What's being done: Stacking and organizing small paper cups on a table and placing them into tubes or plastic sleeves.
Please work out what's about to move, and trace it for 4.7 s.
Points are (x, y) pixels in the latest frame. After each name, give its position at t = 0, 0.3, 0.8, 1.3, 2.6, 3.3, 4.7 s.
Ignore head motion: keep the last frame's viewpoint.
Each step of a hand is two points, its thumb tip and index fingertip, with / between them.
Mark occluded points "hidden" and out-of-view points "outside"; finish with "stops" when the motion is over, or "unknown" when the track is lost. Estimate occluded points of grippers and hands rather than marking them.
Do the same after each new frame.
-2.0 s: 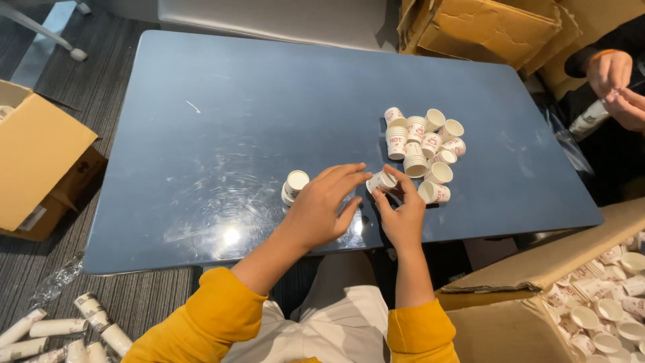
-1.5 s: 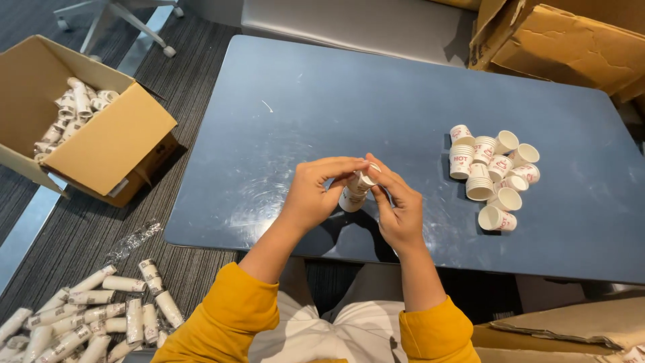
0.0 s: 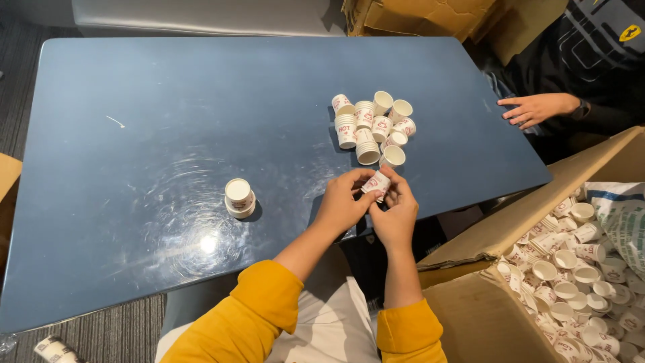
white paper cup with red print: (376, 186) (375, 185) (384, 177) (267, 174) (236, 193) (236, 193) hidden
white paper cup with red print: hidden hidden (358, 186) (352, 200) (362, 169) (345, 169) (228, 189)
left hand: (378, 193)/(375, 175) (374, 199)/(373, 170) (364, 197)/(353, 157) (257, 191)/(263, 166) (310, 214)/(313, 182) (342, 185)/(341, 164) (223, 199)/(224, 172)
right hand: (370, 194)/(384, 168) (374, 182)/(378, 170) (388, 181)/(398, 168) (279, 185)/(285, 158) (354, 183)/(375, 163) (347, 189)/(360, 170) (244, 196)/(236, 178)

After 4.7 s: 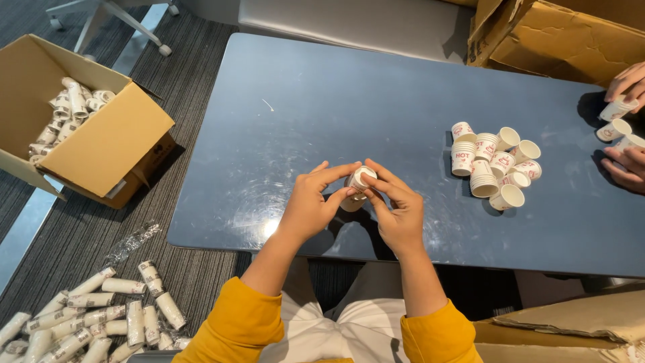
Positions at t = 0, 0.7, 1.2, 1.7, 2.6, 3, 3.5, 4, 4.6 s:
white paper cup with red print: (362, 179) (361, 187) (359, 192) (354, 189) (368, 179) stops
white paper cup with red print: (508, 198) (508, 198) (508, 198) (508, 198) (508, 198) (506, 194) (500, 190) (486, 196) (468, 201)
left hand: (353, 187)/(361, 165) (357, 214)/(353, 171) (359, 218)/(354, 179) (352, 212)/(349, 180) (405, 213)/(415, 208) (466, 204)/(479, 185) (464, 201)/(466, 180) (472, 203)/(482, 180) (460, 197)/(473, 182)
right hand: (366, 190)/(365, 172) (359, 200)/(364, 184) (360, 206)/(362, 191) (401, 205)/(412, 174) (473, 183)/(479, 179) (489, 193)/(524, 183) (504, 195)/(507, 199) (474, 207)/(477, 194) (493, 208)/(489, 206)

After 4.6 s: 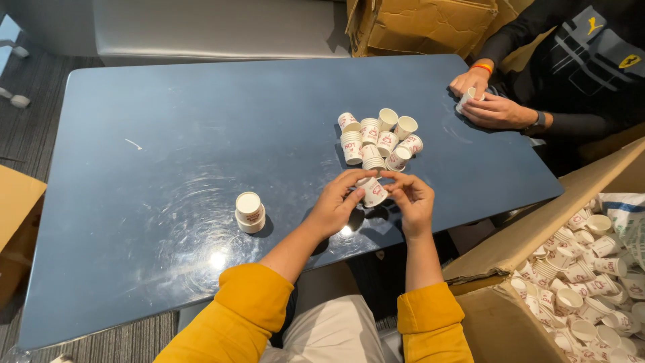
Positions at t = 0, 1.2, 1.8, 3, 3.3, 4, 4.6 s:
white paper cup with red print: (372, 192) (260, 192) (257, 193) (256, 202) (250, 203) stops
left hand: (362, 190)/(371, 173) (240, 201)/(245, 187) (239, 205)/(242, 188) (244, 206)/(243, 203) (235, 207)/(235, 187) (354, 214)/(358, 199) (357, 214)/(358, 193)
right hand: (394, 192)/(392, 191) (270, 202)/(271, 181) (265, 203)/(263, 182) (261, 215)/(259, 196) (255, 218)/(256, 190) (389, 171)/(402, 145) (401, 171)/(414, 162)

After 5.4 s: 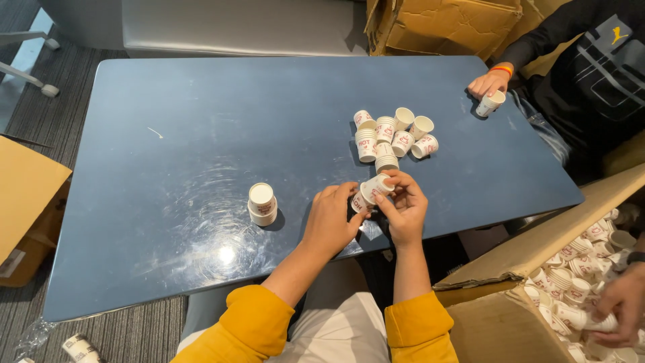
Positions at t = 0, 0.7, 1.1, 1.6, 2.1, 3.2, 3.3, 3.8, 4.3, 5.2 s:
white paper cup with red print: (377, 189) (404, 194) (390, 196) (276, 186) (262, 194) (254, 198) (254, 198) (254, 198) (254, 198) hidden
white paper cup with red print: (360, 203) (367, 186) (367, 186) (367, 186) (367, 186) (367, 186) (367, 186) (352, 185) (311, 188) (262, 196)
left hand: (366, 211)/(356, 186) (372, 222)/(363, 195) (362, 216)/(362, 188) (265, 203)/(261, 177) (248, 205)/(252, 183) (249, 227)/(244, 210) (272, 239)/(271, 235) (343, 207)/(344, 175) (297, 202)/(296, 166) (247, 207)/(255, 189)
right hand: (378, 196)/(387, 182) (412, 201)/(416, 178) (395, 204)/(406, 186) (289, 198)/(292, 172) (281, 198)/(275, 176) (369, 184)/(381, 171) (371, 185)/(384, 170) (357, 196)/(360, 176) (327, 198)/(332, 177) (276, 204)/(274, 185)

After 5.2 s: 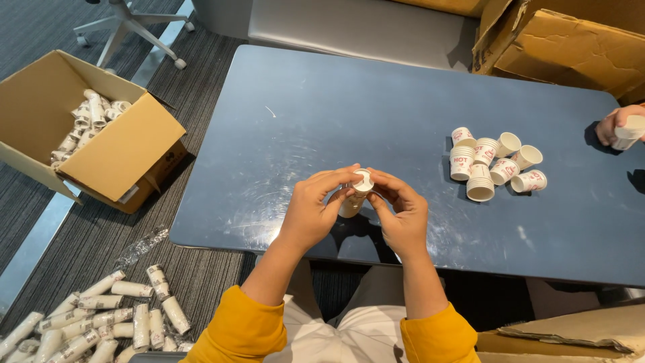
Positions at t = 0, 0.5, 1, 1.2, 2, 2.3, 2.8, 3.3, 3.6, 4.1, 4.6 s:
short stack of nested paper cups: (480, 183) (480, 183) (480, 183) (482, 180) (464, 188) (454, 192) (452, 192) (465, 187) stops
white paper cup with red print: hidden hidden hidden hidden (454, 182) (450, 186) (449, 186) (446, 175) (458, 186) (406, 193) (362, 179)
left hand: (349, 189)/(360, 175) (346, 196)/(353, 184) (347, 205)/(345, 165) (347, 206)/(345, 199) (460, 193)/(454, 169) (457, 196)/(452, 174) (456, 195)/(448, 175) (453, 180)/(442, 162) (457, 188)/(456, 169) (406, 212)/(399, 176) (358, 188)/(352, 171)
right hand: (369, 194)/(372, 176) (364, 202)/(365, 186) (430, 187)/(447, 165) (482, 187)/(508, 175) (457, 206)/(474, 189) (447, 206)/(464, 189) (445, 204)/(460, 183) (450, 197)/(472, 180) (479, 198)/(493, 182) (420, 201)/(421, 182) (372, 187)/(376, 161)

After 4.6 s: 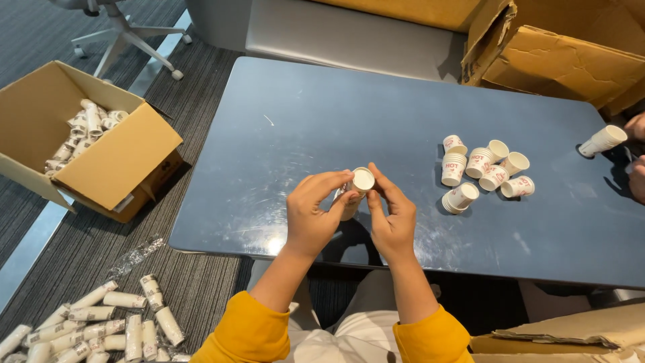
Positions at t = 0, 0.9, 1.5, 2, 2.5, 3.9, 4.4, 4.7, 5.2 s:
white paper cup with red print: (359, 184) (346, 193) (349, 186) (349, 186) (349, 186) (349, 186) (349, 186) (349, 186) hidden
white paper cup with red print: (465, 195) (465, 195) (465, 195) (465, 195) (465, 195) (491, 195) (448, 204) (388, 175) (356, 175)
left hand: (355, 192)/(350, 174) (338, 204)/(341, 186) (340, 230)/(317, 189) unknown
right hand: (369, 191)/(372, 166) (350, 209)/(354, 183) (465, 200)/(510, 181) (531, 170)/(616, 144) (523, 177)/(532, 171) (497, 203)/(510, 185) (452, 212)/(461, 196) (391, 188)/(402, 163) (363, 184)/(365, 164)

